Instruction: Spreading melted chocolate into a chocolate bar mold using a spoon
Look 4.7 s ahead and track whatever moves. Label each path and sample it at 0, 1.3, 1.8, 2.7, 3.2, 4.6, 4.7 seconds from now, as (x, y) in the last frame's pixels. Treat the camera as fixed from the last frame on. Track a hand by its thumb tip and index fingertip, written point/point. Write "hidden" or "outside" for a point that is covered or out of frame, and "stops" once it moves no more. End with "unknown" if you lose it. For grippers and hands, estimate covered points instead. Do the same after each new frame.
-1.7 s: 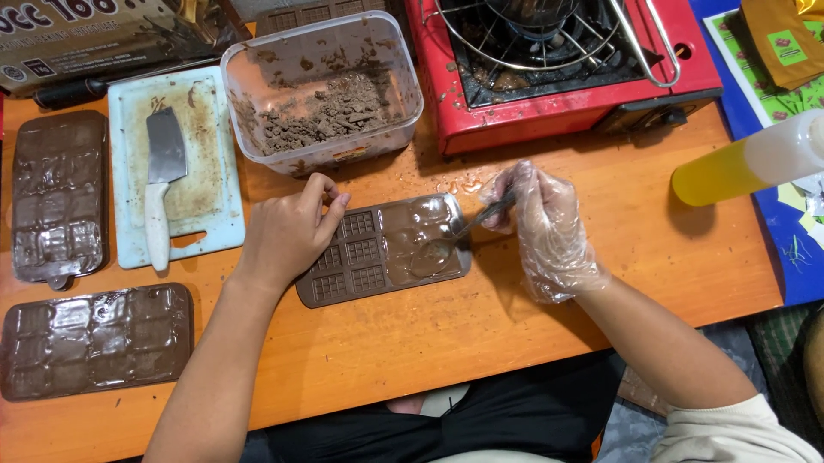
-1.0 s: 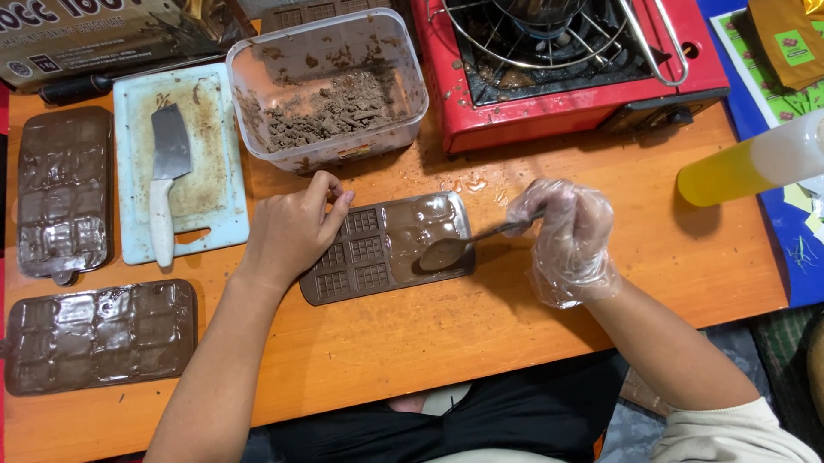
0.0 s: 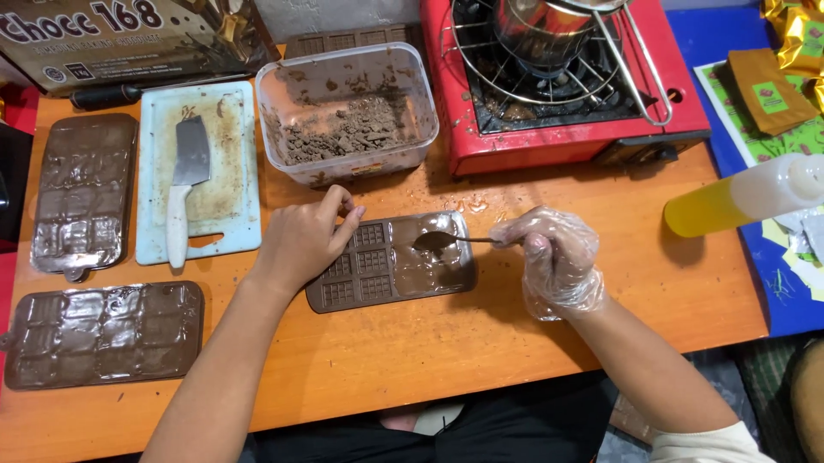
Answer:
metal spoon: (478, 239) (475, 216) (477, 217) (462, 217) (443, 231) (450, 227) (454, 222)
right hand: (531, 243)/(499, 241) (524, 218)/(494, 219) (530, 219)/(497, 217) (508, 218)/(485, 219) (495, 235)/(470, 235) (518, 197)/(485, 223) (532, 186)/(494, 208)

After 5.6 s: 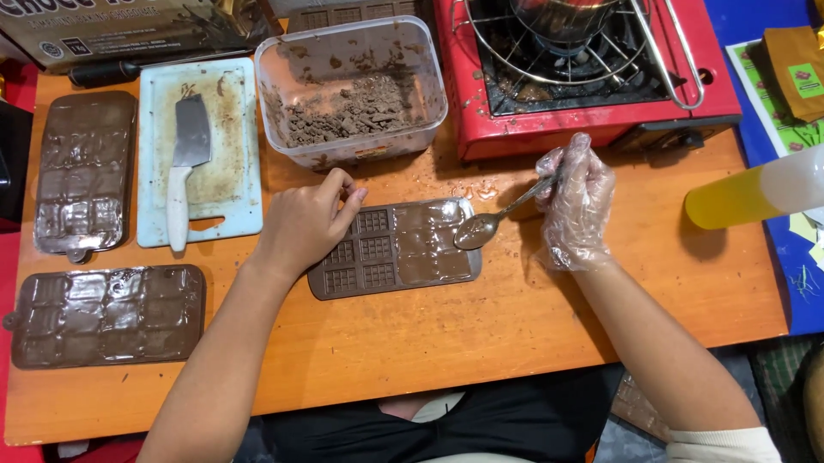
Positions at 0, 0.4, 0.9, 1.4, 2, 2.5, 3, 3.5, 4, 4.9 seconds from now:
metal spoon: (510, 207) (520, 206) (528, 207) (525, 197) (528, 201) (491, 207) (476, 214) (462, 230) (462, 242) (494, 229)
right hand: (582, 133)/(537, 170) (616, 144)/(559, 175) (615, 141)/(560, 176) (623, 146)/(561, 173) (626, 151)/(562, 181) (579, 166)/(534, 195) (553, 152)/(513, 185) (524, 175)/(495, 212) (522, 183)/(496, 226) (582, 162)/(539, 207)

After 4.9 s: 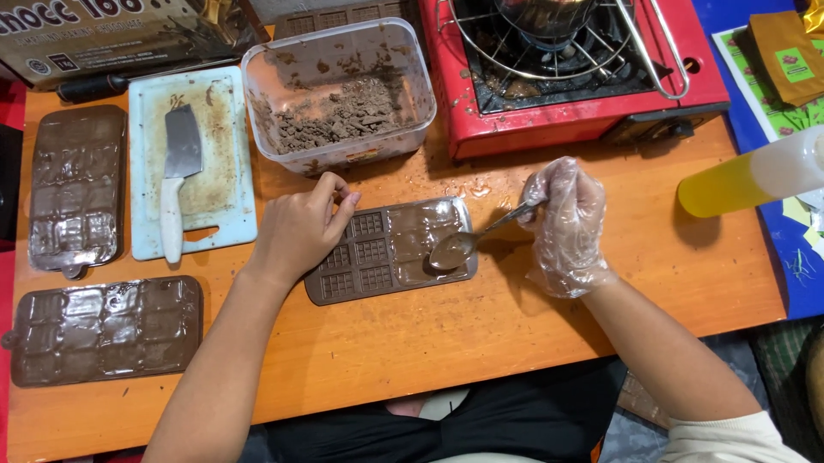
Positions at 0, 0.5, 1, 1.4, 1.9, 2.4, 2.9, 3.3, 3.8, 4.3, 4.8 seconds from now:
metal spoon: (488, 228) (481, 212) (479, 201) (486, 193) (486, 195) (485, 193) (477, 199) (477, 209) (476, 210) (480, 204) (480, 196)
right hand: (572, 158)/(532, 204) (566, 167)/(526, 194) (558, 169)/(526, 192) (575, 149)/(531, 175) (565, 135)/(519, 155) (569, 135)/(529, 159) (558, 141)/(522, 167) (551, 147)/(516, 180) (552, 148)/(518, 184) (555, 152)/(517, 190) (561, 152)/(519, 186)

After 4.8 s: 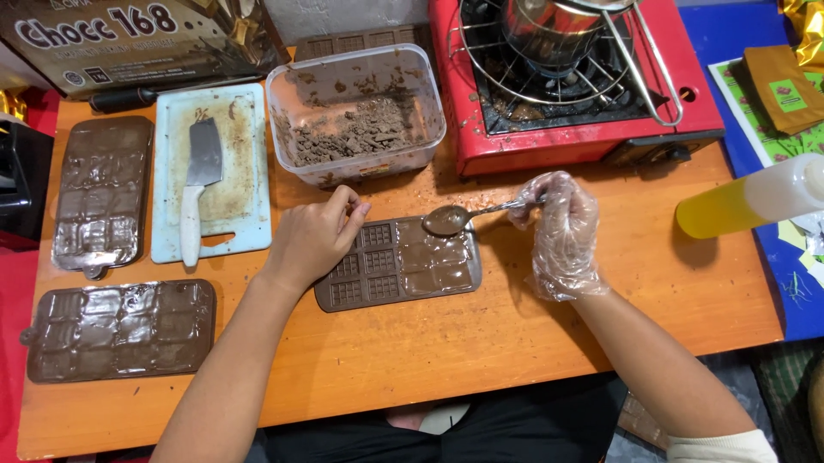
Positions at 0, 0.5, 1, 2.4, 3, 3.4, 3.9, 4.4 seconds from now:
metal spoon: (485, 211) (494, 215) (497, 214) (524, 223) (525, 235) (526, 241) (526, 247) (527, 252)
right hand: (563, 172)/(522, 203) (572, 168)/(532, 200) (580, 166)/(533, 198) (607, 157)/(550, 198) (614, 162)/(557, 207) (602, 167)/(552, 218) (606, 181)/(557, 227) (612, 212)/(567, 250)

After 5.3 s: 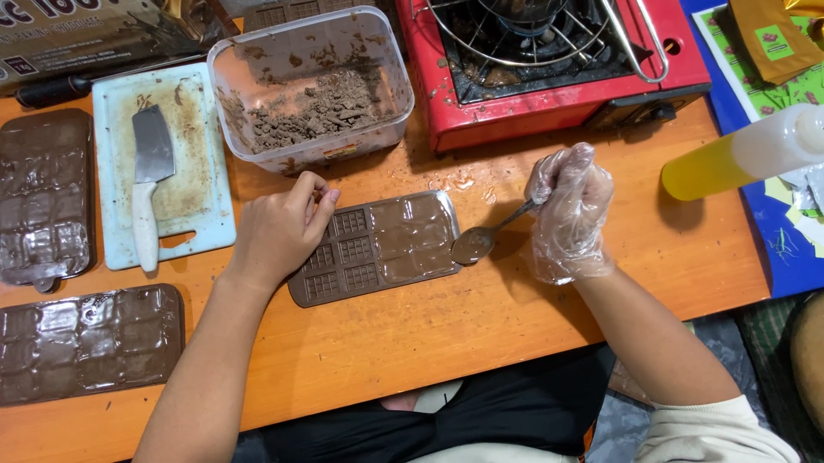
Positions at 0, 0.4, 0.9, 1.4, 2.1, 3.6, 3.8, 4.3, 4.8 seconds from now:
metal spoon: (506, 221) (506, 226) (505, 218) (500, 208) (463, 196) (455, 214) (446, 212) (438, 217) (434, 212)
right hand: (591, 148)/(539, 196) (587, 150)/(540, 204) (596, 150)/(542, 197) (602, 156)/(541, 192) (542, 157)/(497, 183) (519, 168)/(482, 198) (518, 154)/(480, 188) (494, 159)/(467, 195) (503, 157)/(471, 190)

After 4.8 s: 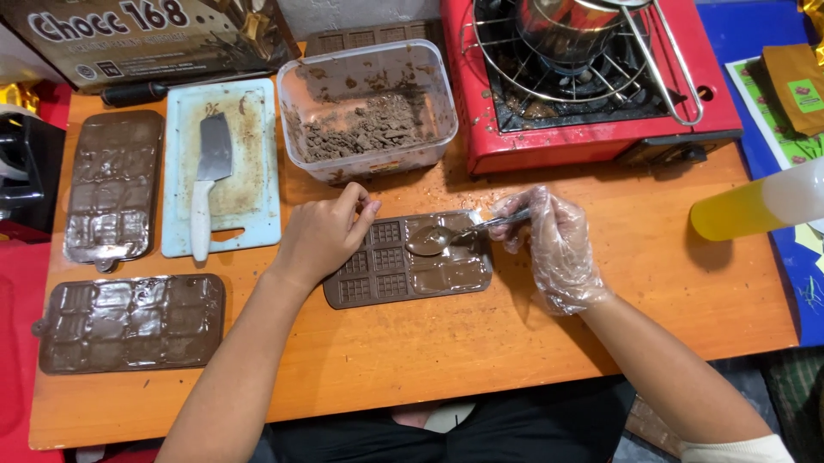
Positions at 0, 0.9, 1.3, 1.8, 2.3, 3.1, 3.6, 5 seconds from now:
metal spoon: (470, 230) (473, 226) (475, 228) (466, 245) (464, 254) (476, 251) (473, 228) (473, 221)
right hand: (541, 184)/(507, 213) (537, 186)/(504, 213) (549, 178)/(512, 209) (521, 192)/(493, 226) (516, 201)/(491, 238) (546, 192)/(510, 230) (550, 182)/(511, 217) (543, 182)/(507, 205)

